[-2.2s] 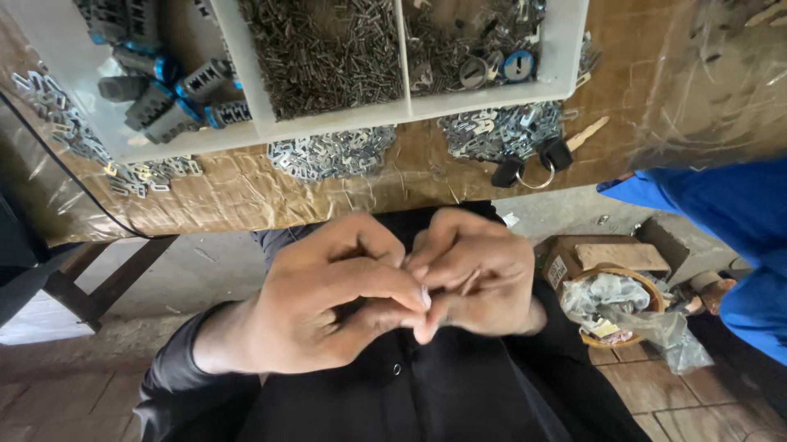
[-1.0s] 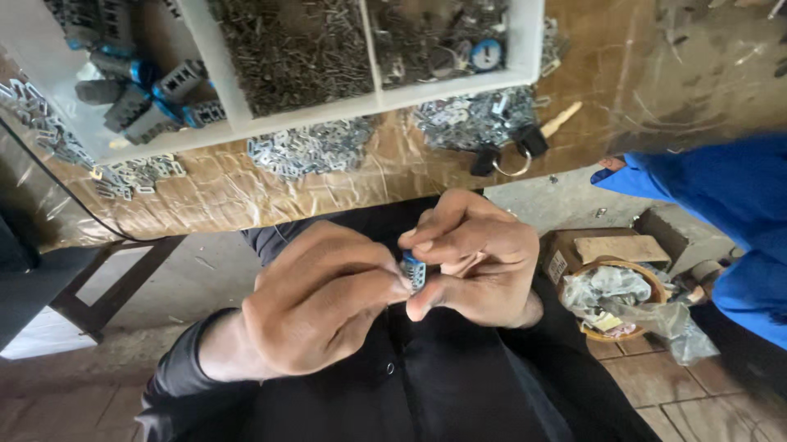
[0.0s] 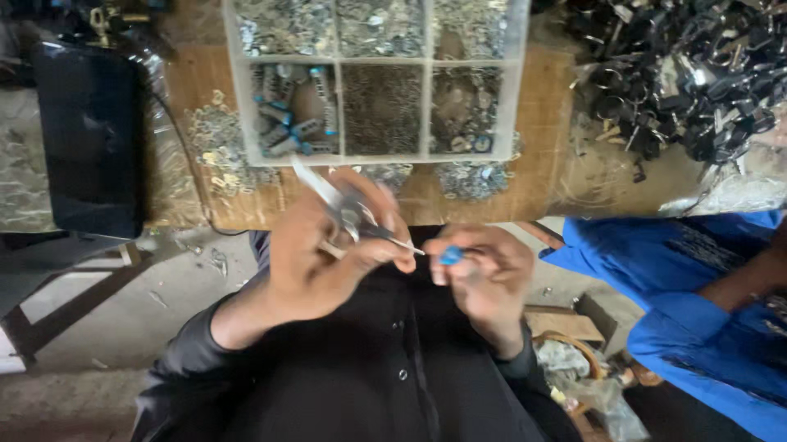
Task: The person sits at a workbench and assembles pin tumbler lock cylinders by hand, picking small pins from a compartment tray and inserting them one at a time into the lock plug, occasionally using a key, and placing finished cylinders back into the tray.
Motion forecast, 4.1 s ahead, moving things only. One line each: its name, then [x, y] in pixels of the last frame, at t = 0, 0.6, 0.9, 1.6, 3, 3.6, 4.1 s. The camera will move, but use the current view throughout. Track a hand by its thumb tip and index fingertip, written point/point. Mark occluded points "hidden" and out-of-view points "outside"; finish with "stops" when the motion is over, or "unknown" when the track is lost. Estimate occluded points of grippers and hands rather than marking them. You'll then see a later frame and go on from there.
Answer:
blue-capped lock plug: [451, 257] [312, 270] hidden hidden hidden hidden hidden
pair of black-headed keys on a ring: [353, 219] [242, 310] [133, 157] hidden hidden hidden hidden
blue-capped lock plug: hidden hidden hidden hidden [441, 117] [425, 131] [427, 132]
left hand: [404, 242]/[404, 225] [283, 306]/[295, 296] [168, 206]/[162, 173] unknown
right hand: [459, 265]/[461, 240] [321, 279]/[344, 259] [305, 153]/[298, 112] [319, 131]/[301, 107] [429, 141]/[457, 102] [428, 142]/[435, 119] [421, 148]/[439, 117]

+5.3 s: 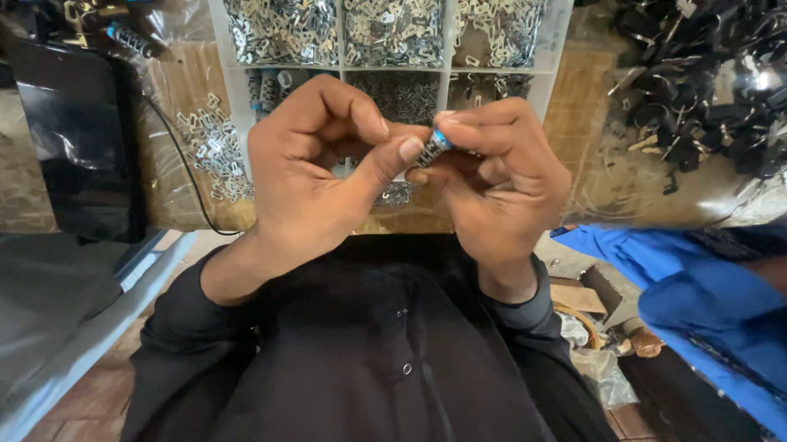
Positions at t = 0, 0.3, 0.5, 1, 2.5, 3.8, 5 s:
blue-capped lock plug: [432, 147] [434, 145] [435, 137] [466, 126] [455, 139] [439, 147] [451, 152]
left hand: [409, 146]/[374, 139] [405, 146]/[374, 141] [411, 148]/[377, 139] [388, 110]/[400, 96] [397, 113]/[404, 99] [421, 150]/[402, 132] [427, 144]/[384, 119]
right hand: [431, 158]/[447, 136] [425, 157]/[449, 134] [421, 155]/[446, 135] [444, 149]/[476, 109] [433, 157]/[469, 130] [432, 165]/[454, 139] [431, 160]/[477, 149]

